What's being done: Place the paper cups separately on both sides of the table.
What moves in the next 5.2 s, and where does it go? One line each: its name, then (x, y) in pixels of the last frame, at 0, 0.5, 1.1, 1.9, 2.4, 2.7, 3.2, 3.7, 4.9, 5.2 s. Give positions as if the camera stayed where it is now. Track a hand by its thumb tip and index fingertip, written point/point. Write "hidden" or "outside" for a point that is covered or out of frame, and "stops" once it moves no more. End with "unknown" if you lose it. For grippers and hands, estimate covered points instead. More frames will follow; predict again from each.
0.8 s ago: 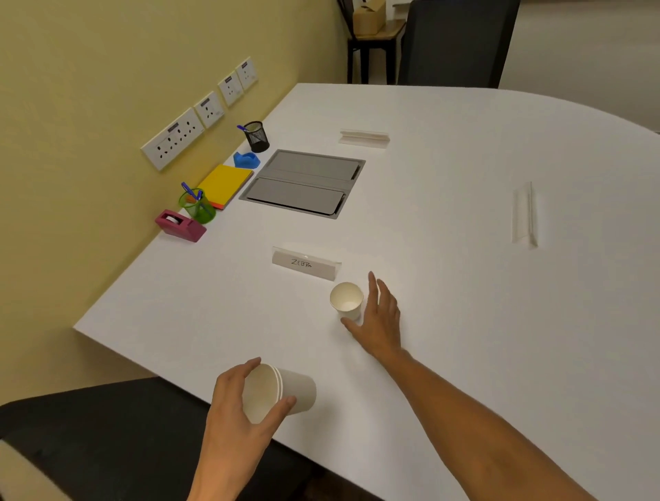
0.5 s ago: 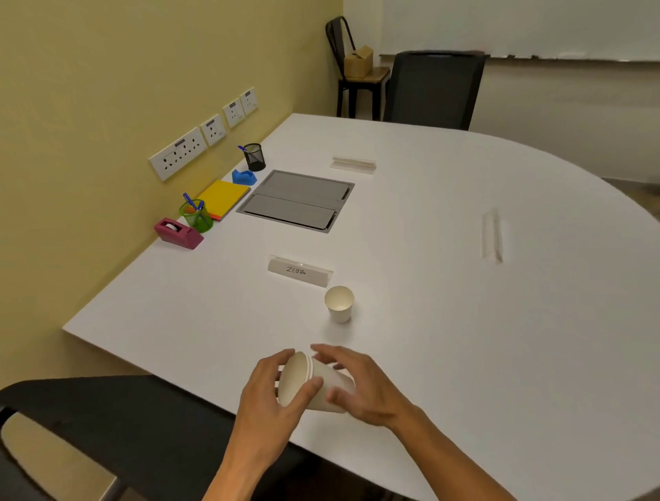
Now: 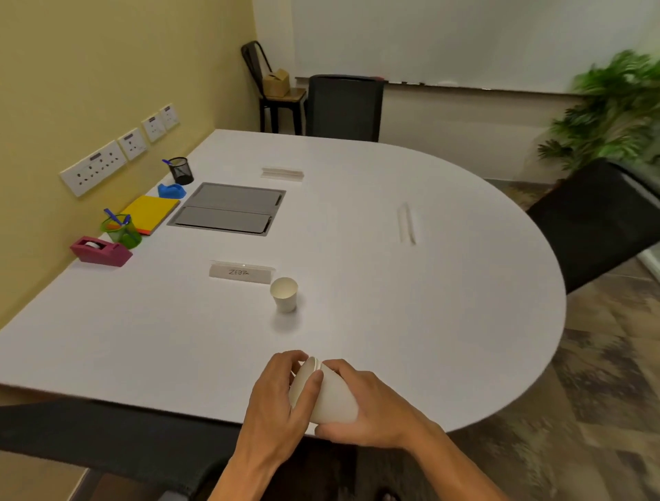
white paper cup: (311, 390) (434, 418) outside outside outside outside outside (657, 141) (507, 124) (472, 140)
white paper cup: (332, 398) (460, 432) outside outside outside outside outside outside (518, 97) (480, 104)
left hand: (315, 371)/(310, 357) (420, 408)/(422, 394) outside outside outside outside outside outside/(650, 133) (513, 118)/(509, 118) (477, 133)/(475, 134)
right hand: (313, 432)/(315, 368) (445, 471)/(442, 397) outside outside outside outside outside outside (528, 100)/(507, 95) (493, 108)/(470, 106)

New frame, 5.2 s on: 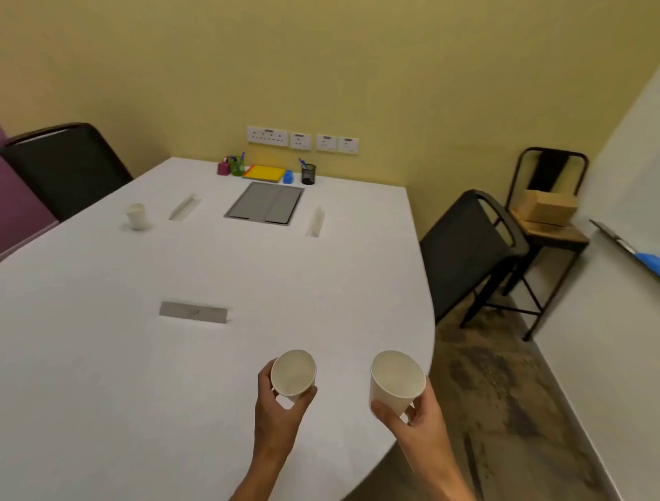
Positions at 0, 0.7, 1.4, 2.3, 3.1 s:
white paper cup: (294, 376) (250, 329) (248, 331) (248, 331) hidden
white paper cup: (395, 383) (343, 292) (337, 285) (368, 236) (337, 202)
left hand: (316, 390)/(284, 361) (270, 326)/(240, 324) (286, 352)/(258, 346) (341, 273)/(323, 267) (340, 279)/(323, 272)
right hand: (372, 413)/(397, 366) (341, 310)/(339, 287) (337, 301)/(333, 279) (362, 241)/(368, 230) (331, 207)/(340, 202)

